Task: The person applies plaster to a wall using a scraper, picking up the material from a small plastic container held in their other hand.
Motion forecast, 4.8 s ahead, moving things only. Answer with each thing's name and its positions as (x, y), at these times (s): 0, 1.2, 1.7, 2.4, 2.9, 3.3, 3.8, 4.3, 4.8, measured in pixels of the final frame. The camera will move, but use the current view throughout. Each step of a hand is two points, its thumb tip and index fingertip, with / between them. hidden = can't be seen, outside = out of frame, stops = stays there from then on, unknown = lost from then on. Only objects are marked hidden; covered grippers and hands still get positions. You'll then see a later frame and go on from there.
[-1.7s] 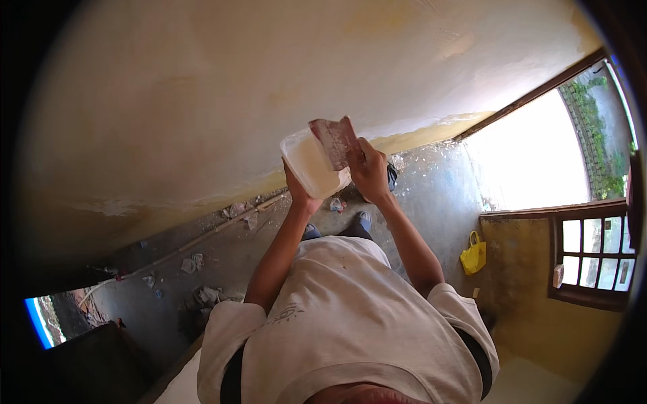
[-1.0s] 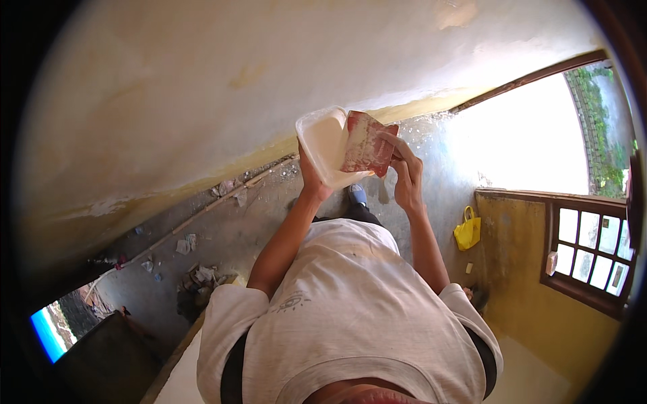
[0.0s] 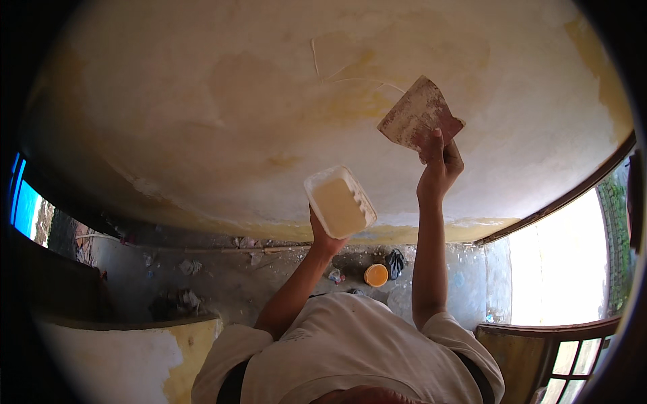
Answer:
white plastic plaster container: (340, 203) (321, 240) (293, 244) (256, 233) (242, 235) (239, 229) (239, 222) stops
red plaster scraper: (420, 118) (362, 242) (451, 177) (269, 114) (287, 71) (430, 151) (234, 128) (261, 108) (302, 42)
left hand: (316, 197)/(337, 186) (314, 243)/(328, 228) (276, 237)/(294, 231) (238, 223)/(256, 217) (227, 221)/(244, 219) (225, 217)/(242, 217) (225, 212)/(241, 210) stops
right hand: (438, 131)/(427, 136) (374, 252)/(394, 240) (448, 187)/(450, 184) (266, 135)/(259, 117) (276, 99)/(277, 74) (427, 157)/(428, 154) (247, 147)/(235, 133) (267, 135)/(260, 117) (310, 80)/(293, 54)

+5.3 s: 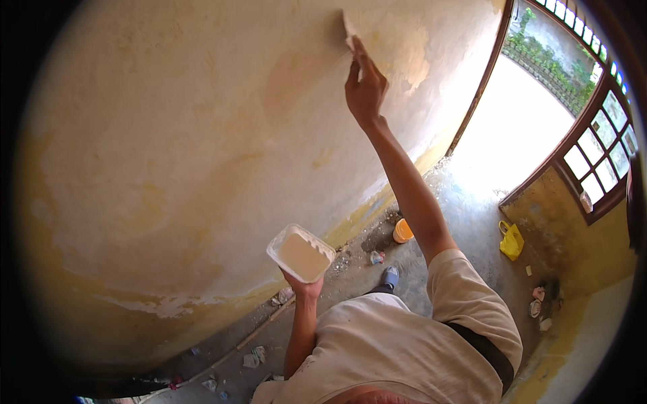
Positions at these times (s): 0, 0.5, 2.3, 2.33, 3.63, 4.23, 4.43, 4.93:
white plastic plaster container: (301, 254) (302, 253) (323, 243) (324, 242) (357, 228) (374, 220) (378, 222) (388, 217)
red plaster scraper: (350, 31) (389, 53) (376, 39) (362, 38) (371, 219) (382, 219) (391, 209) (404, 203)
left hand: (281, 256)/(295, 242) (282, 255)/(296, 241) (304, 250)/(312, 233) (305, 248)/(313, 231) (342, 223)/(356, 210) (357, 218)/(369, 207) (361, 215)/(373, 203) (374, 212)/(383, 200)
right hand: (349, 65)/(349, 43) (390, 72)/(393, 56) (375, 58)/(377, 43) (359, 68)/(359, 53) (378, 215)/(384, 217) (391, 218)/(395, 218) (395, 216)/(399, 214) (410, 206)/(413, 206)

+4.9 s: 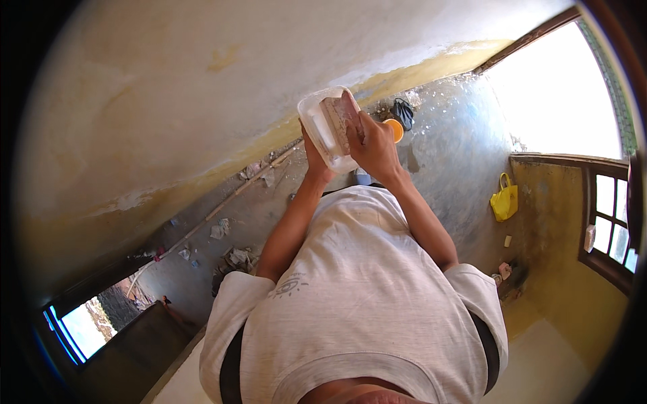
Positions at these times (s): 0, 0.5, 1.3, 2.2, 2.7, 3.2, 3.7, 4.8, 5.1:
white plastic plaster container: (328, 128) (335, 128) (340, 128) (354, 124) (350, 128) (352, 132) (352, 125) (318, 100) (281, 105)
red plaster scraper: (342, 120) (362, 116) (357, 121) (372, 122) (364, 128) (358, 131) (381, 108) (355, 65) (288, 9)
left hand: (308, 118)/(329, 103) (306, 120)/(336, 104) (323, 117)/(344, 102) (330, 111)/(361, 101) (325, 117)/(354, 107) (324, 120)/(356, 110) (335, 113)/(358, 100) (295, 96)/(315, 74) (251, 109)/(269, 88)
right hand: (348, 127)/(355, 127) (368, 120)/(375, 124) (368, 122)/(374, 127) (380, 122)/(388, 122) (373, 128)/(382, 129) (365, 131)/(372, 133) (389, 116)/(396, 118) (379, 83)/(370, 69) (317, 18)/(311, 10)

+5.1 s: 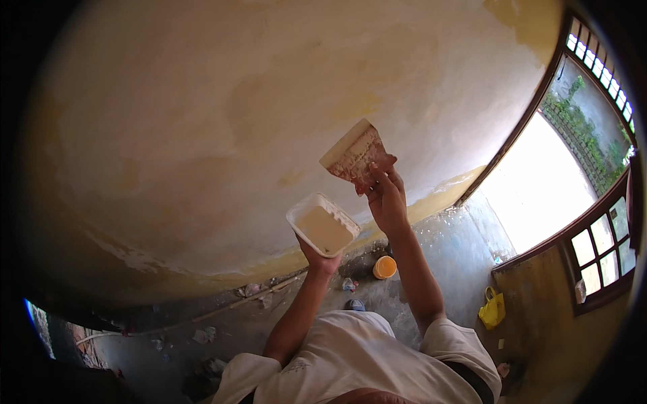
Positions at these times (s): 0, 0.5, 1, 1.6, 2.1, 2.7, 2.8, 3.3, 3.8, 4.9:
white plastic plaster container: (322, 225) (278, 257) (259, 270) (263, 272) (256, 270) (253, 270) (256, 271) (254, 270) (248, 273) (255, 272)
red plaster scraper: (359, 156) (259, 137) (311, 67) (273, 88) (388, 70) (285, 95) (289, 61) (325, 61) (231, 197) (213, 163)
left hand: (299, 223)/(315, 210) (256, 255)/(273, 241) (239, 271)/(253, 257) (242, 271)/(256, 258) (237, 270)/(251, 257) (233, 269)/(248, 256) (236, 269)/(251, 255) (233, 270)/(246, 256) (227, 276)/(241, 260) (234, 272)/(248, 258)
right hand: (375, 165)/(371, 159) (269, 153)/(254, 136) (303, 95)/(306, 72) (273, 117)/(259, 94) (375, 86)/(384, 69) (286, 127)/(274, 104) (287, 102)/(279, 74) (324, 95)/(320, 72) (251, 199)/(230, 188) (228, 177)/(210, 163)

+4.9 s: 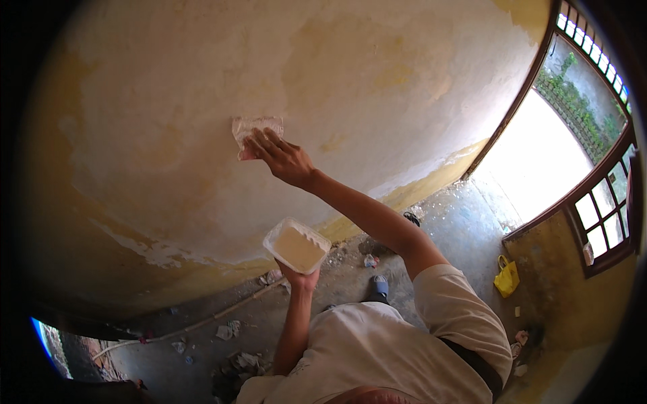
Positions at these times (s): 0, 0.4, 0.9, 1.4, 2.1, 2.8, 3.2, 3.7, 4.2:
white plastic plaster container: (297, 246) (293, 250) (295, 246) (298, 241) (298, 237) (293, 236) (306, 236) (316, 234) (313, 233)
red plaster scraper: (256, 134) (293, 83) (394, 64) (276, 169) (306, 204) (361, 103) (323, 205) (363, 184) (447, 62)
left hand: (275, 249)/(288, 233) (273, 253)/(285, 237) (275, 249)/(288, 234) (274, 243)/(288, 228) (268, 240)/(288, 222) (268, 239)/(281, 223) (279, 231)/(298, 217) (314, 239)/(304, 219) (289, 232)/(304, 218)
right hand: (271, 148)/(254, 134) (294, 117)/(285, 97) (386, 76)/(393, 62) (284, 183)/(280, 174) (320, 199)/(312, 189) (363, 117)/(362, 115) (345, 203)/(336, 189) (376, 185)/(382, 172) (447, 70)/(450, 62)

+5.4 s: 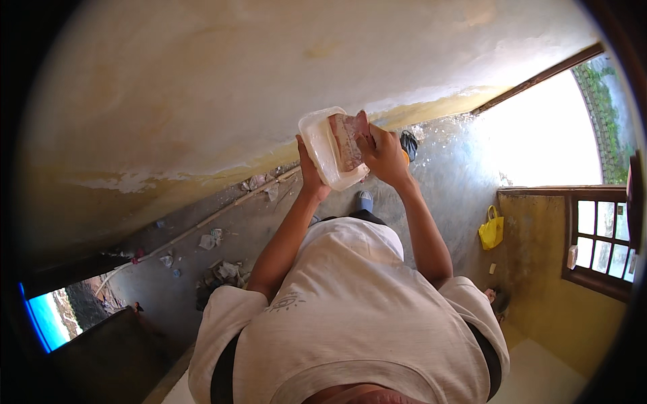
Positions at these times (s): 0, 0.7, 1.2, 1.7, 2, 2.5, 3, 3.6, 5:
white plastic plaster container: (330, 148) (386, 123) (348, 119) (312, 127) (303, 126) (306, 128) (321, 126) (315, 126) (297, 141)
red plaster scraper: (350, 140) (438, 115) outside outside outside outside outside (340, 1) outside
left hand: (301, 135)/(332, 123) (382, 128)/(392, 114) (327, 114)/(345, 102) (290, 122)/(308, 110) (283, 121)/(302, 111) (284, 123)/(303, 111) (300, 121)/(319, 109) (297, 119)/(314, 110) (276, 137)/(293, 124)
right hand: (356, 139)/(363, 144) (448, 124)/(446, 116) outside (446, 11)/outside outside outside (459, 1)/outside (363, 19)/outside outside

